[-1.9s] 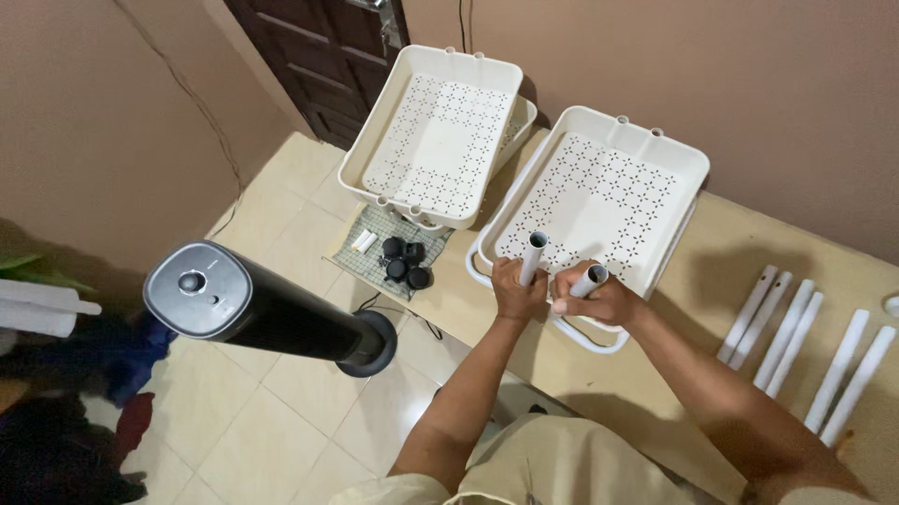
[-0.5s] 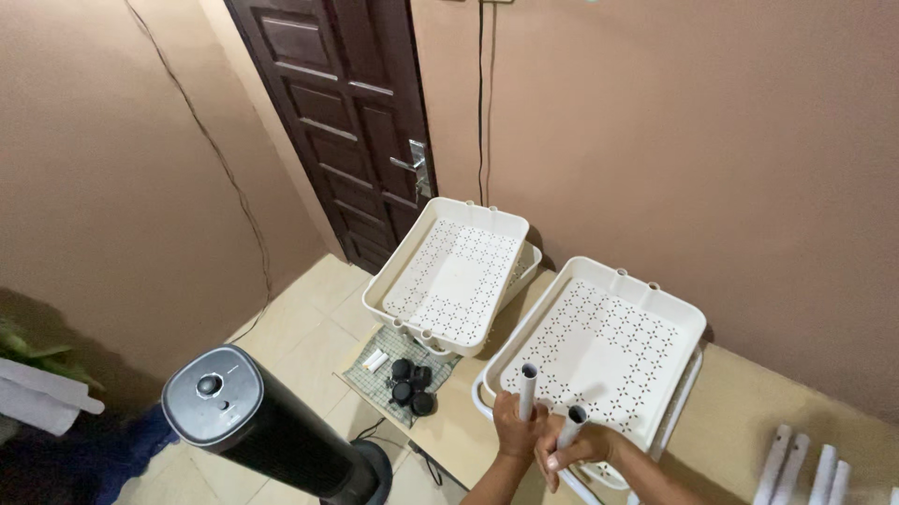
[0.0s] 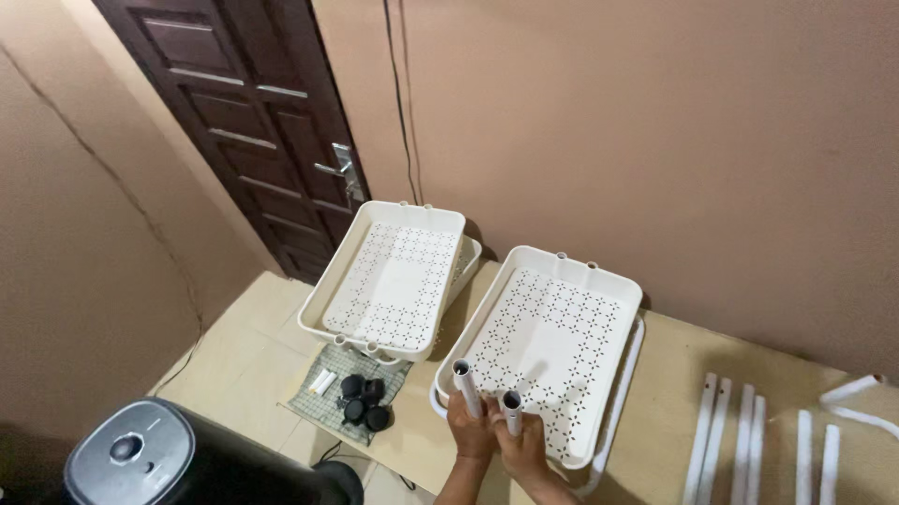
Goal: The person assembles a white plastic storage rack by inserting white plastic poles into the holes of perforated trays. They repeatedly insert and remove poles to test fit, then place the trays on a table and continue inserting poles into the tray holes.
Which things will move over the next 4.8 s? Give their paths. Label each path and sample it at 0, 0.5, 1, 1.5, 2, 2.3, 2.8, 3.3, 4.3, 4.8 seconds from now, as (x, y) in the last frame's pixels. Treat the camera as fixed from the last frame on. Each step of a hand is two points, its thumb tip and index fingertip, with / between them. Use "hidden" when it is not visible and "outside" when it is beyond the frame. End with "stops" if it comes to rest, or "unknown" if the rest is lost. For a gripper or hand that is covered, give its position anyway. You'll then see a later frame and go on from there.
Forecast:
white perforated tray with tube base: (544, 348) (548, 360) (532, 355) (523, 362) (533, 382) (539, 384) (548, 383) (544, 377) (514, 377) (510, 373)
white straight pole: (513, 415) (524, 439) (535, 449) (665, 363) (638, 411) (684, 479) (668, 458) (662, 472) stops
white straight pole: (468, 390) (479, 402) (485, 415) (488, 404) (485, 401) (480, 399) (471, 402) (470, 404) (499, 413) (499, 424)
left hand: (491, 397)/(487, 405) (497, 405)/(491, 412) (502, 418)/(490, 426) (492, 416)/(484, 422) (492, 419)/(484, 428) (491, 415)/(482, 429) (488, 415)/(481, 430) (486, 413)/(478, 430) (479, 433)/(477, 408) (490, 447)/(479, 422)
right hand: (499, 419)/(499, 432) (501, 431)/(504, 441) (496, 443)/(509, 464) (567, 404)/(600, 414) (639, 445)/(622, 431) (677, 493)/(693, 491) (649, 483)/(669, 478) (636, 462)/(668, 454) (468, 410)/(472, 429) (458, 444)/(469, 451)

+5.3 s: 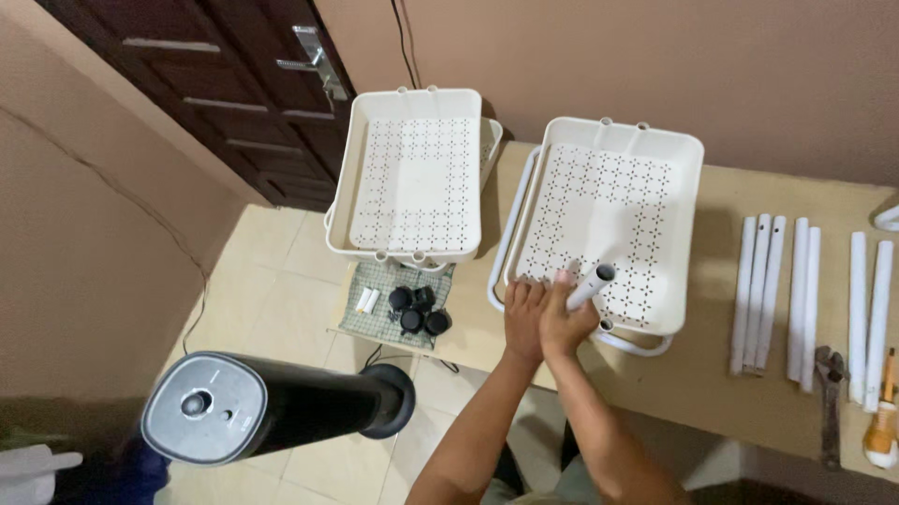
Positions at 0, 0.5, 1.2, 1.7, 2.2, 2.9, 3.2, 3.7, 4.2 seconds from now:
white perforated tray with tube base: (607, 227) (609, 224) (613, 232) (595, 234) (593, 238) (600, 238) (628, 226) (630, 223) (644, 234)
white straight pole: (589, 288) (604, 285) (626, 281) (792, 201) (656, 200) (712, 274) (730, 275) (735, 270) (761, 252)
left hand: (562, 305)/(555, 284) (573, 316)/(560, 293) (574, 319)/(567, 297) (568, 330)/(554, 308) (565, 327)/(551, 306) (567, 334)/(547, 323) (583, 321)/(565, 307) (588, 318)/(568, 309) (594, 335)/(560, 290)
right hand: (561, 276)/(559, 285) (566, 326)/(589, 317) (572, 291)/(574, 308) (804, 219)/(826, 234) (650, 277)/(642, 271) (709, 299)/(719, 288) (717, 305)/(732, 299) (717, 306)/(737, 299) (715, 309)/(724, 313)

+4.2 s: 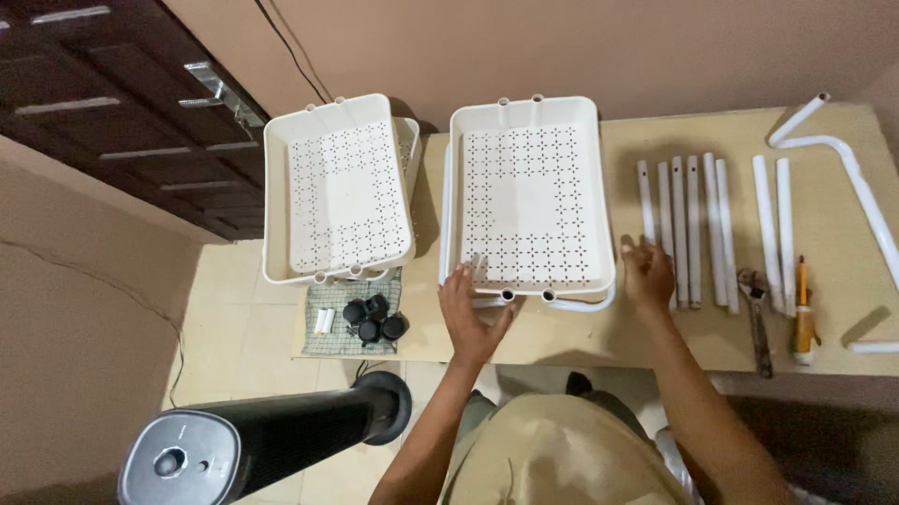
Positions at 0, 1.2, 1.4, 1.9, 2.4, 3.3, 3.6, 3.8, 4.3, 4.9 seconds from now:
white perforated tray with tube base: (528, 199) (570, 212) (575, 243) (540, 254) (536, 240) stops
left hand: (509, 304)/(465, 272) (418, 235)/(429, 233) (433, 209)/(443, 216) (428, 193)/(424, 204) (436, 177)/(430, 186) (453, 239)/(420, 200) stops
right hand: (624, 249)/(636, 249) (819, 167)/(785, 150) (699, 230)/(695, 214) (657, 266)/(658, 249) (641, 250)/(643, 236) (627, 217)/(662, 182) (634, 223)/(653, 193) (640, 220)/(652, 201) stops

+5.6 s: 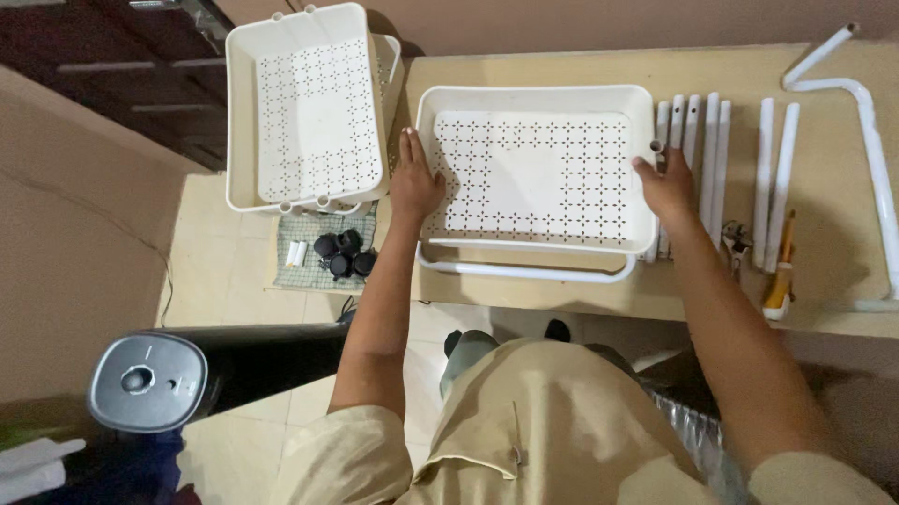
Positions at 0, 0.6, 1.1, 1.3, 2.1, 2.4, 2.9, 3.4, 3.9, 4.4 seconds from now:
left hand: (436, 176)/(406, 129) (472, 182)/(462, 146) (580, 202)/(569, 168) (465, 124)/(440, 96) (438, 103)/(427, 111) (459, 93)/(449, 87) (462, 92)/(450, 55) (461, 89)/(442, 51) (442, 31)/(436, 33) (488, 210)/(473, 168)
right hand: (639, 160)/(658, 149) (604, 277)/(606, 271) (553, 294)/(542, 270) (555, 299)/(540, 273) (564, 313)/(543, 284) (566, 310)/(544, 281) (565, 305)/(542, 276) (563, 281)/(543, 249) (555, 295)/(537, 259) (551, 289)/(538, 256)

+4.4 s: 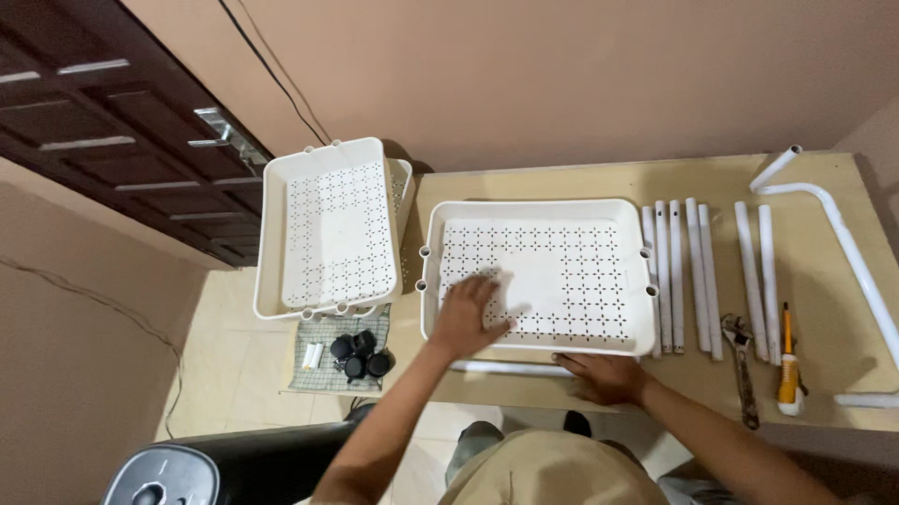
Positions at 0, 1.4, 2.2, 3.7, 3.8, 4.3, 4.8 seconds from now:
white perforated tray with tube base: (537, 278) (537, 282) (543, 268) (528, 263) stops
orange and white screwdriver: (789, 368) (789, 368) (789, 368) (789, 362) (795, 358) (791, 368) (711, 406)
left hand: (508, 323)/(493, 282) (437, 338)/(418, 323) (441, 329)/(440, 319) (419, 329)/(424, 324) stops
right hand: (574, 394)/(557, 359) (624, 373)/(647, 347) (652, 346)/(651, 336) (774, 378)/(788, 375) (776, 374)/(791, 368) (771, 385)/(791, 374) (709, 425)/(719, 409)

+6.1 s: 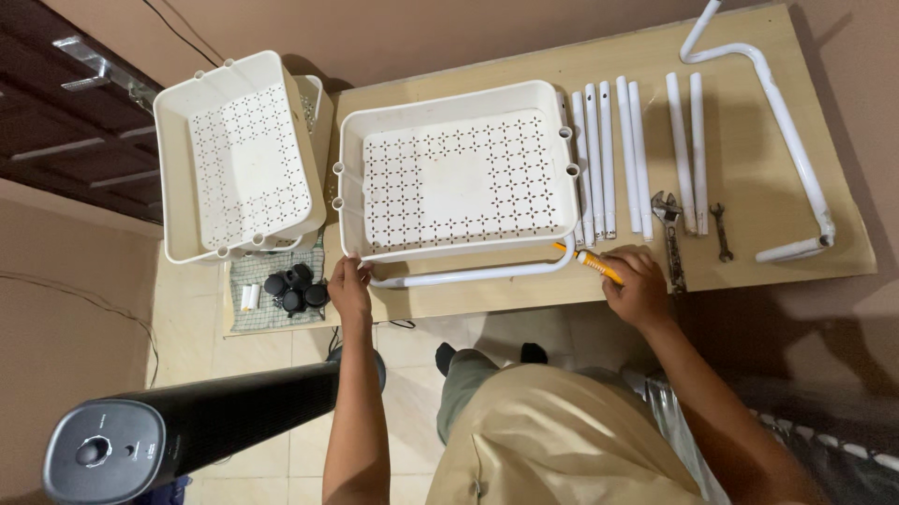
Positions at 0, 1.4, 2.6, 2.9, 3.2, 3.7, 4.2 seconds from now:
white straight pole: (583, 166) (583, 166) (585, 162) (588, 169) (614, 148) (560, 105) (398, 104)
orange and white screwdriver: (594, 262) (559, 288) (559, 288) (559, 288) (559, 288) (559, 288) hidden
left hand: (351, 257)/(360, 256) (387, 220)/(333, 204) (385, 221)/(333, 205) (384, 222)/(332, 205) (385, 220)/(333, 205) (377, 221)/(329, 208) (370, 242)/(355, 219)
right hand: (606, 278)/(604, 258) (553, 193)/(577, 169) (579, 229)/(589, 221) (578, 221)/(588, 218) (612, 206)/(610, 208) (525, 205)/(530, 175) (375, 188)/(376, 177)

